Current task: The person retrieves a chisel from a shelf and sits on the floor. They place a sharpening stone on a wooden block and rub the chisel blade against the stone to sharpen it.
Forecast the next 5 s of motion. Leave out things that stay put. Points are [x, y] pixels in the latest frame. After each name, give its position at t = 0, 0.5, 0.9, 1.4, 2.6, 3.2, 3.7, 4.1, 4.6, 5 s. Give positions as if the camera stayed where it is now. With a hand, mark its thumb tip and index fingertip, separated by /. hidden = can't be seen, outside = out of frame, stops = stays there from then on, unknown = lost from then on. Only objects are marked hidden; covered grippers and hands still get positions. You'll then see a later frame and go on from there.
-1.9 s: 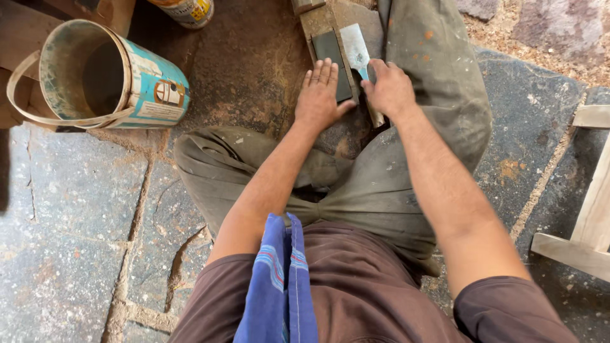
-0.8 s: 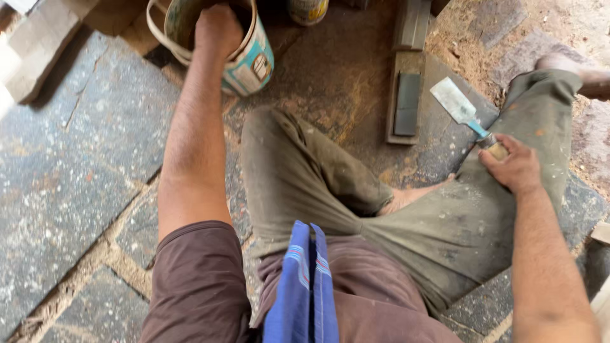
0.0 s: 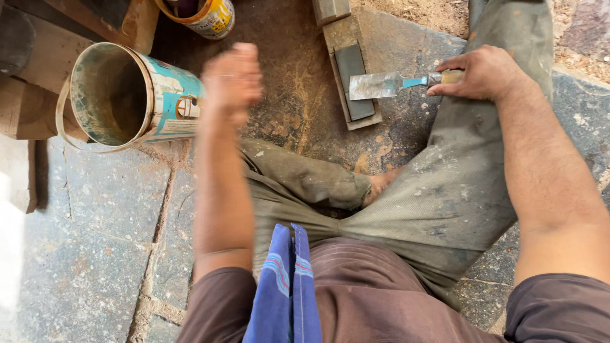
wide chisel with blue neck and wooden handle: [415, 82] [424, 67] [418, 48] [431, 76] [432, 41] [429, 62] [421, 44] [416, 50] [399, 84] [403, 71]
left hand: [245, 52]/[248, 71] [399, 98]/[384, 64] [409, 77]/[393, 40] [406, 72]/[407, 33] [423, 78]/[413, 28] [417, 73]/[407, 26] [409, 72]/[409, 27] [403, 67]/[404, 36] [393, 74]/[392, 38] [396, 72]/[393, 32]
right hand: [432, 98]/[442, 70] [439, 81]/[460, 52] [446, 71]/[473, 36] [463, 75]/[482, 38] [446, 66]/[480, 32] [448, 73]/[479, 40] [438, 67]/[472, 35] [441, 73]/[459, 49] [421, 89]/[401, 78] [418, 79]/[399, 67]

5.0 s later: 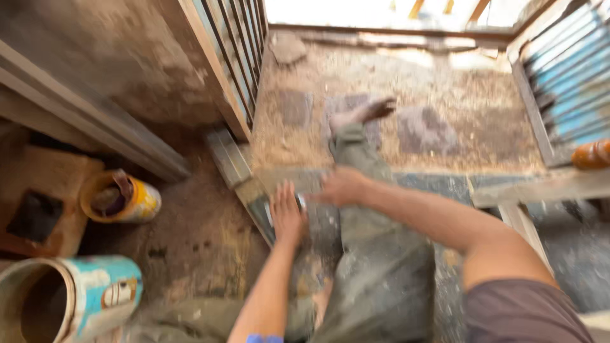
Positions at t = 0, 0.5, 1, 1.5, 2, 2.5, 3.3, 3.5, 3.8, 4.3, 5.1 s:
wide chisel with blue neck and wooden handle: [305, 200] [297, 191] [310, 197] [300, 182] [312, 201] [299, 186] [300, 186] [313, 197] [319, 202] [307, 188] [308, 183]
left hand: [303, 202]/[288, 177] [313, 206]/[288, 176] [317, 207]/[292, 178] [312, 203]/[290, 173] [319, 209]/[291, 178] [315, 210]/[288, 176] [318, 213]/[292, 176] [323, 215]/[297, 178] [326, 215]/[300, 178] [322, 219]/[299, 179] [324, 217]/[304, 176]
right hand: [317, 204]/[301, 199] [320, 193]/[302, 194] [324, 200]/[303, 193] [325, 191]/[303, 188] [323, 201]/[304, 193] [322, 202]/[301, 190] [323, 201]/[304, 189] [323, 201]/[304, 194] [331, 204]/[312, 194] [326, 199]/[307, 190] [328, 196]/[311, 181]

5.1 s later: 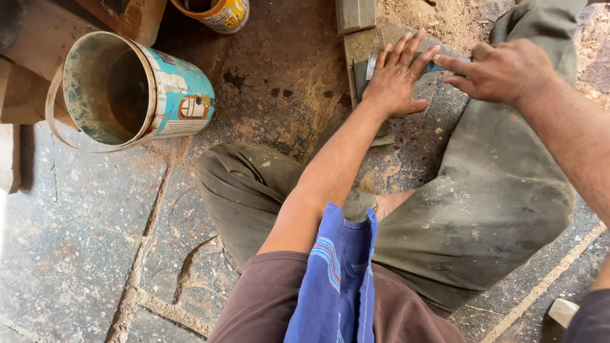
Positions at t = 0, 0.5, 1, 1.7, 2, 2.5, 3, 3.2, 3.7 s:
wide chisel with blue neck and wooden handle: [435, 66] [436, 93] [438, 70] [443, 75] [438, 91] [438, 68] [436, 74] [435, 83] [430, 65]
left hand: [427, 117]/[437, 53] [431, 125]/[436, 59] [437, 118]/[443, 51] [438, 122]/[443, 57] [433, 109]/[434, 52] [437, 82]/[435, 41] [431, 90]/[434, 48] [423, 91]/[431, 49] [428, 86]/[430, 42]
right hand: [452, 94]/[439, 65] [451, 105]/[432, 75] [465, 97]/[441, 73] [465, 104]/[444, 77] [461, 109]/[439, 83] [467, 104]/[443, 74] [460, 98]/[436, 70] [461, 105]/[435, 78] [456, 97]/[435, 69]

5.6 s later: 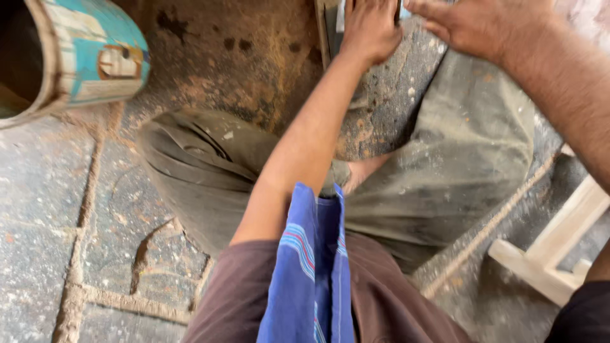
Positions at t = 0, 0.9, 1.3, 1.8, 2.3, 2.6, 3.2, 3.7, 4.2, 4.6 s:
wide chisel with blue neck and wooden handle: [406, 10] [412, 42] [410, 37] [406, 38] [416, 14] [414, 29] [412, 20] [415, 51] [422, 30] [432, 53]
left hand: [397, 37]/outside [403, 47]/outside [406, 38]/outside [404, 37]/outside [408, 38]/outside [399, 37]/outside [409, 45]/outside [406, 50]/outside [413, 44]/[414, 0] [425, 13]/outside
right hand: [430, 43]/[404, 14] [449, 66]/[422, 36] [460, 41]/[422, 23] [443, 44]/[415, 22] [434, 36]/[412, 10] [442, 41]/[413, 16] [440, 45]/[418, 16] [455, 59]/[422, 29] [450, 45]/[421, 17] [413, 81]/[437, 49]

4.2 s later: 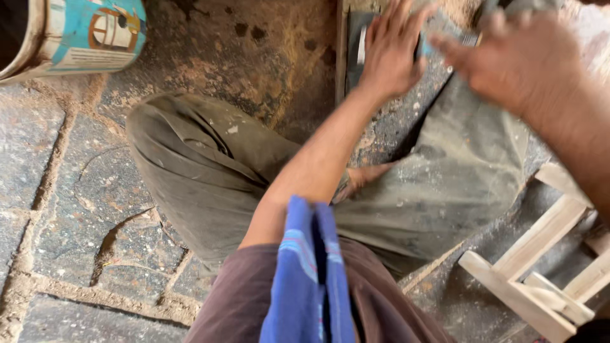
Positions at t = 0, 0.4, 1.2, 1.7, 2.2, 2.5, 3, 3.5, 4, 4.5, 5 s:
wide chisel with blue neck and wooden handle: [430, 44] [438, 68] [365, 102] [403, 81] [408, 61] [408, 72] [425, 37] [429, 38] [421, 58] [434, 31] [429, 29]
left hand: [417, 56]/[424, 12] [439, 28]/[477, 16] outside outside [363, 63]/[386, 18] [389, 66]/[409, 20] [389, 53]/[413, 8] [402, 63]/[424, 5] [394, 64]/[415, 12] [402, 59]/[426, 1] [399, 59]/outside
right hand: [458, 63]/[435, 31] [416, 92]/[441, 64] [352, 117]/[357, 108] [402, 105]/[411, 79] [466, 85]/[452, 55] [458, 72]/[456, 58] [475, 38]/[471, 40] [480, 36]/[477, 38] [474, 41]/[470, 45] [485, 37]/[485, 36] [475, 35]/[477, 35]

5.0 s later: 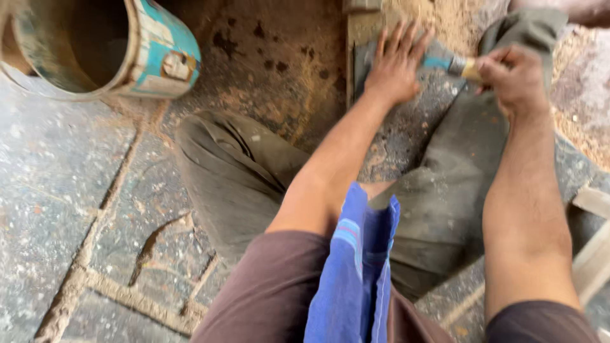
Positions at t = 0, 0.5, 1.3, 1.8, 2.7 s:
wide chisel with blue neck and wooden handle: [436, 62] [429, 77] [435, 79] [447, 79] [445, 51]
left hand: [410, 89]/[431, 32] [411, 95]/[422, 41] [417, 81]/[423, 34] [438, 78]/[437, 38] [432, 62]/[433, 15]
right hand: [481, 64]/[483, 64] [480, 72]/[486, 64] [501, 75]/[506, 63] [508, 71]/[516, 66] [512, 59]/[521, 56]

